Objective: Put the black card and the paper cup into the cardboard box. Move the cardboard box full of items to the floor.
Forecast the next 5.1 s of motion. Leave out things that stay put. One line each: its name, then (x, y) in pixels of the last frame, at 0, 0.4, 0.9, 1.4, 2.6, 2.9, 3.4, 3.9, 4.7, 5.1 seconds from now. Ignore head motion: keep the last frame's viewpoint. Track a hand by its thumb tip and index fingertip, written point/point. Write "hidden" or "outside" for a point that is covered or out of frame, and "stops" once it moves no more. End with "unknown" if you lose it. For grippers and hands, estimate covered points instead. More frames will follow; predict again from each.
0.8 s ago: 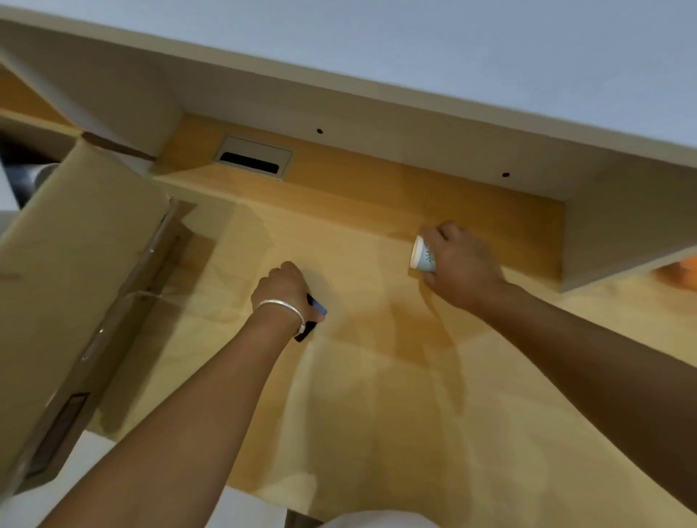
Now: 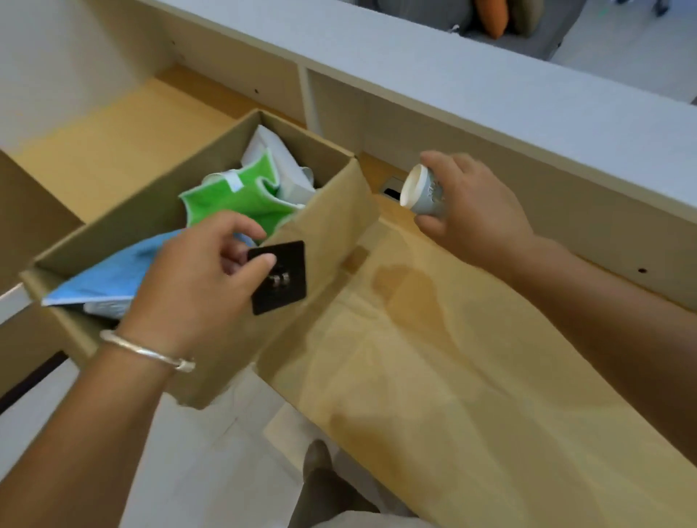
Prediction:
black card: (278, 278) (124, 275) (140, 298) (140, 298) (326, 328) (421, 410) outside outside outside hidden
white and light blue paper cup: (424, 191) (246, 136) (155, 170) (120, 227) (382, 265) (513, 365) outside outside hidden hidden
open cardboard box: (218, 256) (218, 256) (218, 256) (250, 261) (438, 347) (524, 430) outside outside outside outside
left hand: (272, 259)/(268, 242) (106, 246)/(90, 220) (63, 294)/(25, 248) (91, 316)/(44, 269) (281, 294)/(292, 234) (370, 358)/(392, 291) outside/(634, 464) outside outside outside
right hand: (419, 216)/(423, 155) (245, 164)/(236, 94) (225, 157)/(231, 105) (269, 144)/(289, 130) (558, 371)/(604, 310) outside outside outside unknown

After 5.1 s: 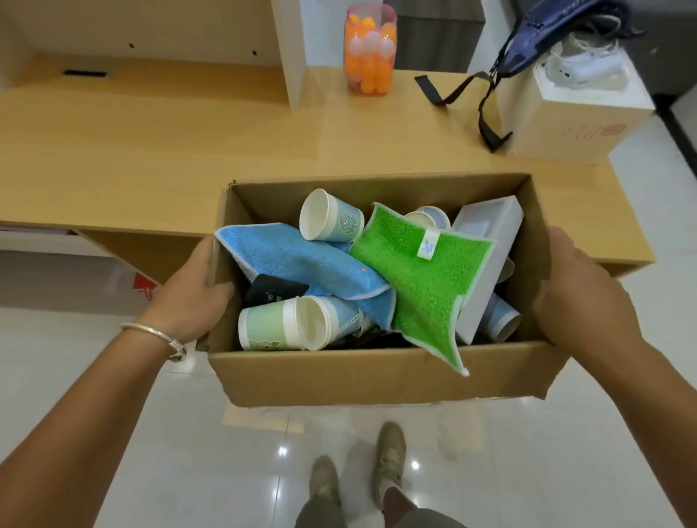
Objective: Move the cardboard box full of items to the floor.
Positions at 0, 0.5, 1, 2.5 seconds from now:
black card: (274, 291) (275, 401) (302, 382) (308, 308)
white and light blue paper cup: (331, 218) (324, 341) (331, 343) (327, 291)
open cardboard box: (383, 288) (360, 404) (352, 380) (342, 314)
left hand: (231, 282)/(235, 230) (244, 389)/(253, 348) (282, 374)/(283, 349) (295, 301)/(294, 290)
right hand: (545, 286)/(542, 239) (484, 402)/(479, 367) (425, 377)/(425, 353) (384, 308)/(385, 296)

